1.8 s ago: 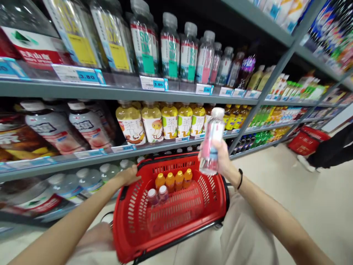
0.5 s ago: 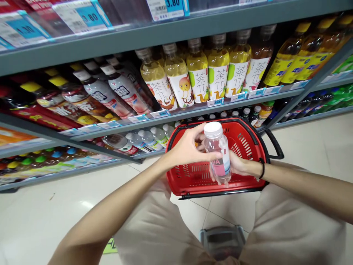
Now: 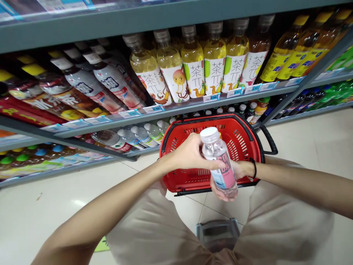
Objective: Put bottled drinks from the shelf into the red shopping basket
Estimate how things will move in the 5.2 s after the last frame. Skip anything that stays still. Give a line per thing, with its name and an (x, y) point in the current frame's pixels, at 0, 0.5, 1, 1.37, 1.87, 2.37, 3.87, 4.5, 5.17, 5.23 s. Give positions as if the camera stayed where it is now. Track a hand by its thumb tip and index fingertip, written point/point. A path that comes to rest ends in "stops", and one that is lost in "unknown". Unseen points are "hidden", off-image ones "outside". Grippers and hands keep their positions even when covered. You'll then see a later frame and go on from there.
clear bottle with pink label: (220, 163) (210, 155) (211, 149) (207, 147) (205, 139) (204, 143) (201, 141) (209, 143) (213, 157) (211, 156)
left hand: (223, 168)/(218, 156) (216, 156)/(213, 149) (216, 150)/(208, 145) (214, 141)/(202, 141) (210, 137)/(202, 131) (209, 134)/(203, 131) (195, 112)/(198, 124) (202, 122)/(198, 131) (213, 157)/(212, 148) (210, 157)/(211, 148)
right hand: (206, 159)/(217, 190) (209, 149)/(206, 168) (211, 146)/(200, 153) (213, 143)/(200, 153) (213, 137)/(201, 142) (201, 158)/(207, 151) (204, 158)/(200, 152) (212, 162)/(212, 151) unknown

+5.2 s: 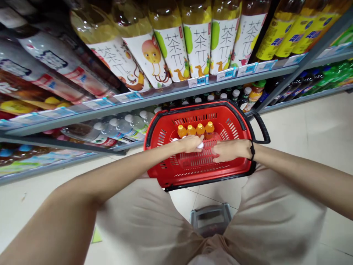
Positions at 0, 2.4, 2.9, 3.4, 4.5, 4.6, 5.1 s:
clear bottle with pink label: (202, 149) (189, 145) stops
clear bottle with pink label: hidden hidden hidden (204, 113) (192, 139) (192, 142) (190, 151)
left hand: (201, 150)/(202, 140) (139, 129)/(130, 134) (138, 138)/(133, 143) (166, 108)/(174, 100) (175, 118)/(179, 113) (176, 120)/(181, 115) (172, 111)/(172, 115)

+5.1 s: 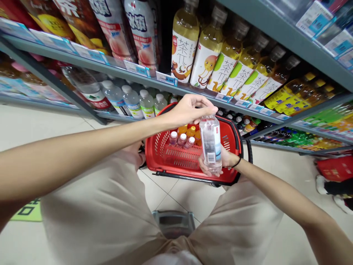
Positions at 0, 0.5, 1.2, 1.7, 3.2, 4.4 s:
clear bottle with pink label: (211, 143) (201, 121) (205, 120) (206, 118) (209, 118) (205, 117)
left hand: (220, 110)/(212, 112) (188, 92)/(189, 100) (190, 97)/(190, 104) (192, 99)/(190, 105) (199, 104)/(198, 103) (200, 100)/(195, 106)
right hand: (208, 141)/(204, 170) (219, 131)/(212, 137) (217, 141)/(223, 121) (219, 135)/(225, 122) (229, 125)/(222, 131) (220, 127)/(217, 130)

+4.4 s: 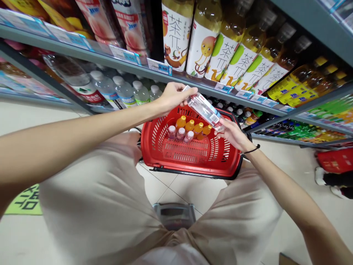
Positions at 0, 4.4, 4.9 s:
clear bottle with pink label: (204, 109) (196, 138) (196, 138)
left hand: (197, 90)/(192, 97) (117, 124)/(106, 122) (124, 124)/(106, 123)
right hand: (219, 120)/(216, 123) outside unknown

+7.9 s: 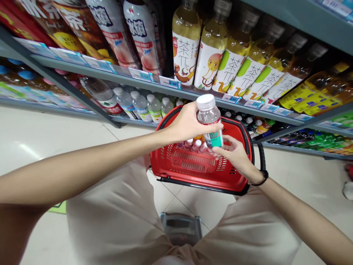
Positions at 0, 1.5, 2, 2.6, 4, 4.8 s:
clear bottle with green label: (211, 126) (211, 127) (210, 127) (214, 124) (221, 117) (234, 129)
left hand: (225, 128)/(216, 116) (224, 125)/(215, 113) (221, 121)/(215, 110) (209, 100)/(211, 105) (205, 98)/(204, 95) (208, 107)/(199, 110)
right hand: (212, 149)/(215, 140) (208, 156)/(217, 141) (207, 159)/(213, 144) (224, 148)/(214, 149) (229, 140)/(239, 124) (241, 140)/(240, 134)

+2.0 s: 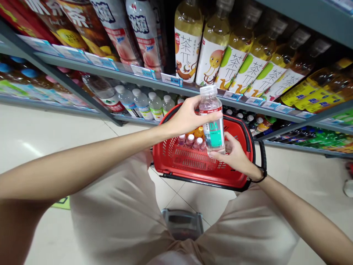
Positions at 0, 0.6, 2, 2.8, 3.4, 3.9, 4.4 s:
clear bottle with green label: (212, 122) (217, 118) (223, 112) (236, 124) (234, 150) (224, 150) (218, 150)
left hand: (223, 116)/(217, 107) (211, 96)/(213, 101) (207, 94)/(206, 92) (210, 103)/(201, 107) (224, 147)/(223, 141) unknown
right hand: (209, 155)/(214, 140) (226, 143)/(216, 145) (231, 136)/(240, 121) (243, 136)/(241, 131) (233, 152)/(239, 157) unknown

